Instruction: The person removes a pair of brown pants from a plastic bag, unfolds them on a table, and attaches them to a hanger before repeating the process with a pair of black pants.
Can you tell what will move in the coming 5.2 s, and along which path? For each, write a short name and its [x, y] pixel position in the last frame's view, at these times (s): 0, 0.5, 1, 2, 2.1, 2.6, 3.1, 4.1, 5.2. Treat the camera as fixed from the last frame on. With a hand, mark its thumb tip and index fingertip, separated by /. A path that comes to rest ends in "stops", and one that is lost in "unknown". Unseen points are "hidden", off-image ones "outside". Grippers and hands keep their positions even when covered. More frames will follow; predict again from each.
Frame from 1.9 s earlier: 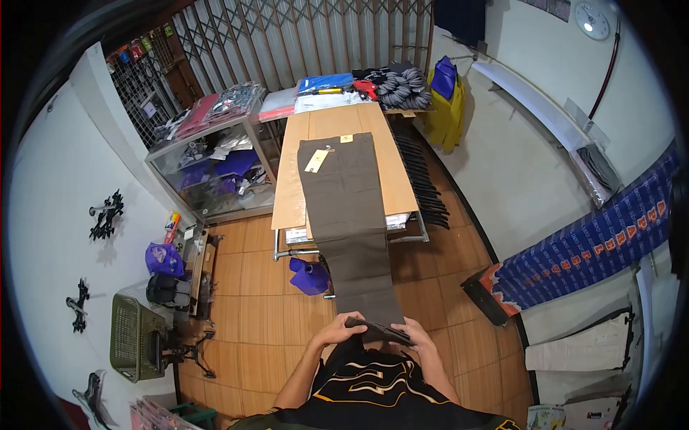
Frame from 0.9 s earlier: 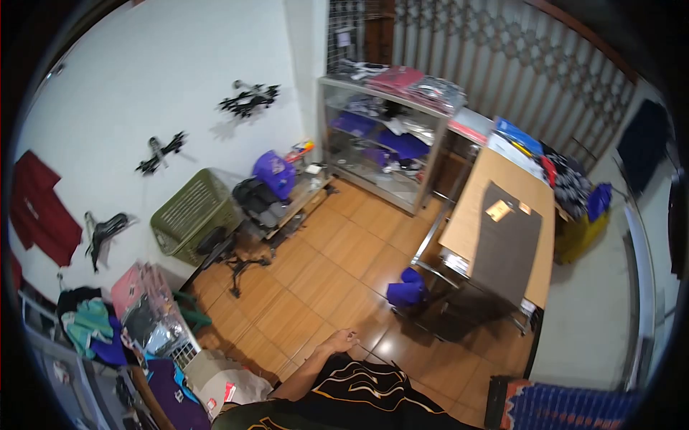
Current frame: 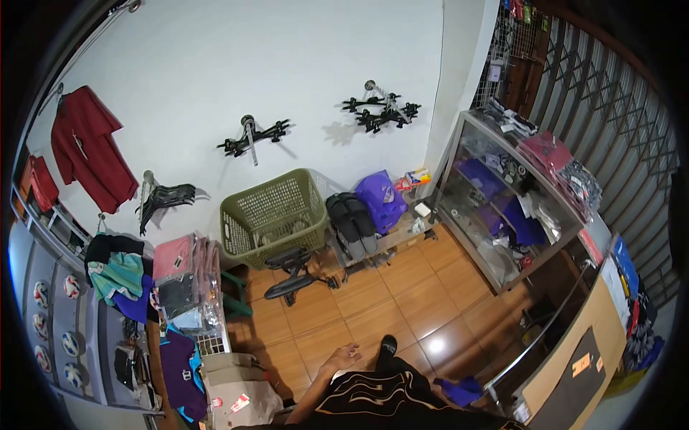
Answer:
black clip hanger: [390, 118] [390, 118] [390, 118] [393, 113] [395, 112] [407, 121] [454, 204] outside [586, 403]
left hand: [363, 354]/[357, 344] [388, 254]/[387, 248] [371, 147]/[369, 144] [366, 125]/[369, 128] [367, 126]/[371, 129] [382, 135]/[385, 138] [416, 198]/[417, 202] [488, 419]/[487, 419] [572, 365]/[568, 366]
right hand: [425, 383]/[424, 386] [437, 266]/[436, 268] [425, 152]/[421, 157] [416, 114]/[413, 118] [417, 113]/[414, 117] [432, 123]/[429, 125] [469, 222]/[467, 224] outside [586, 429]/outside

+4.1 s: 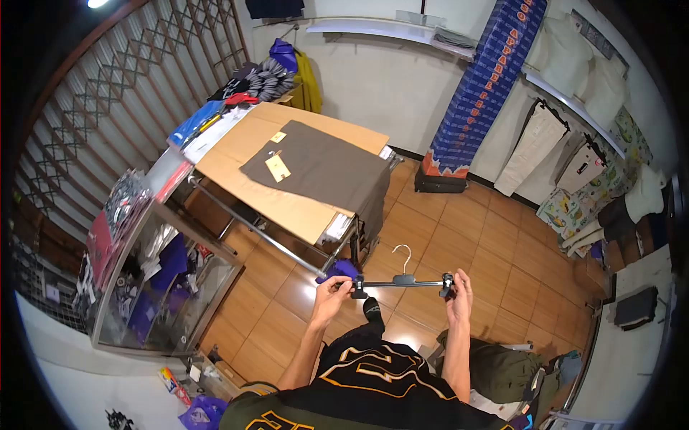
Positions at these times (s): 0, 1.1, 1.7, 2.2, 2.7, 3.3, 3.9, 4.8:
brown pants with tags: [332, 174] [332, 174] [332, 174] [332, 174] [332, 174] [319, 179] stops
black clip hanger: [403, 283] [315, 150] [268, 136] [264, 137] stops
left hand: [350, 281]/[351, 278] [274, 189]/[277, 192] [254, 158]/[238, 168] [251, 162]/[236, 171] [252, 162]/[237, 171] [250, 166]/[239, 172] [241, 165]/[243, 168] [245, 168]/[236, 172]
right hand: [459, 275]/[457, 270] [346, 120]/[347, 123] [295, 114]/[297, 115] [290, 113]/[293, 114] [252, 137]/[247, 134] [241, 155]/[237, 153] [236, 149]/[236, 152] [285, 122]/[287, 110]

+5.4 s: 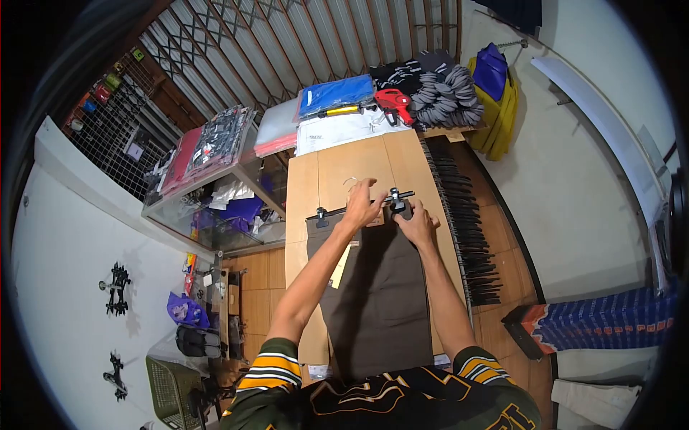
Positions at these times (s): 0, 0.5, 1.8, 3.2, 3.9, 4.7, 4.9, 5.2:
brown pants with tags: [377, 301] [379, 298] [375, 297] [386, 407] outside outside hidden hidden
black clip hanger: [360, 206] [358, 202] [358, 206] [399, 395] outside hidden hidden hidden
left hand: [382, 193]/[372, 180] [400, 163]/[388, 182] [394, 185]/[389, 186] [309, 403]/[318, 392] outside unknown
right hand: [395, 216]/[411, 206] [402, 210]/[405, 211] [401, 209]/[408, 207] outside/[465, 426] unknown

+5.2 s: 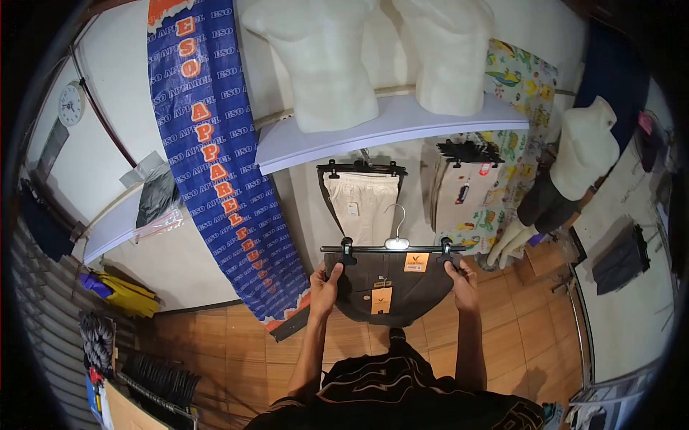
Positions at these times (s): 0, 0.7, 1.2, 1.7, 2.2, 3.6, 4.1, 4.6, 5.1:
brown pants with tags: [388, 286] [379, 229] [372, 227] [368, 221] stops
black clip hanger: [396, 246] [373, 182] [366, 184] [359, 176] stops
left hand: [340, 263]/[345, 261] [339, 196]/[341, 198] [335, 198]/[335, 200] [345, 309]/[343, 311] [347, 351]/[349, 354] [215, 312]/[217, 312] [147, 247]/[147, 245] [135, 211]/[130, 207] [141, 202]/[139, 202]
right hand: [447, 263]/[445, 259] [413, 183]/[413, 184] [403, 190]/[403, 191] [441, 298]/[441, 302] [426, 298]/[427, 303] [223, 277]/[225, 278] [158, 209]/[159, 200] [156, 195]/[165, 181] [162, 189]/[164, 180]

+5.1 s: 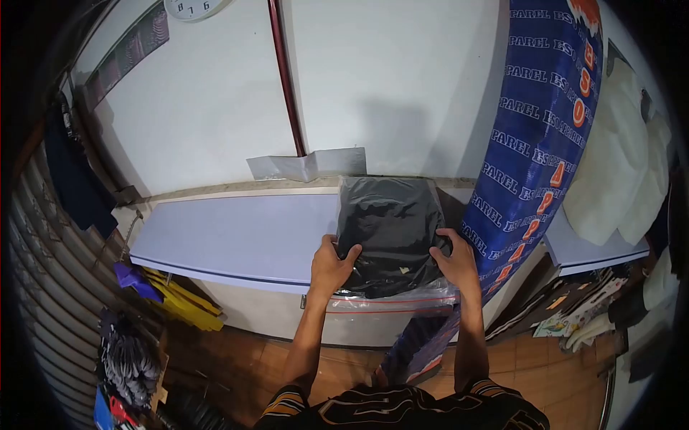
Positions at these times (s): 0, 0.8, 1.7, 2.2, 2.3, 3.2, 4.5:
folded black pants: [390, 239] [413, 308] outside hidden hidden hidden hidden
clear plastic bag: [390, 243] [410, 308] outside hidden hidden hidden hidden
left hand: [358, 248]/[334, 239] [378, 338]/[365, 340] outside unknown
right hand: [434, 249]/[440, 232] [467, 325]/[468, 311] outside unknown

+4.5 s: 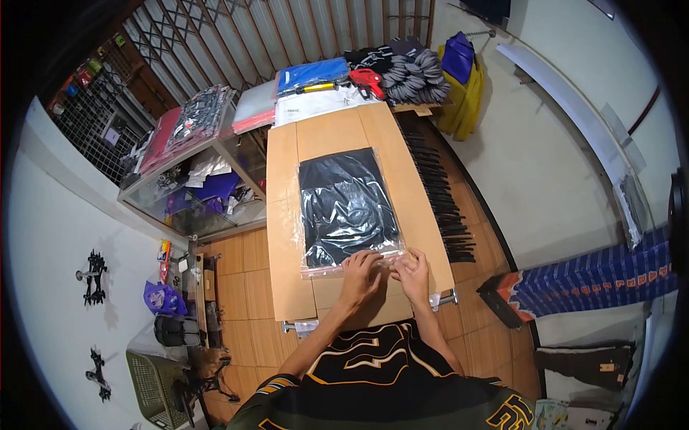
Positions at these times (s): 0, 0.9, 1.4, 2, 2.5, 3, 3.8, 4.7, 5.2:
left hand: [381, 272]/[379, 258] [386, 254]/[387, 243] [385, 251]/[383, 245] [372, 260]/[367, 248] [354, 249]/[348, 240] [327, 258]/[324, 249] [301, 202]/[297, 198] [348, 229]/[337, 211] [323, 173]/[305, 165]
right hand: [398, 262]/[409, 249] [395, 257]/[407, 246] [395, 256]/[407, 249] [383, 256]/[401, 244] [381, 260]/[397, 245] [378, 262]/[396, 244] [383, 264]/[393, 251] [351, 264]/[349, 250] [353, 256]/[352, 251]

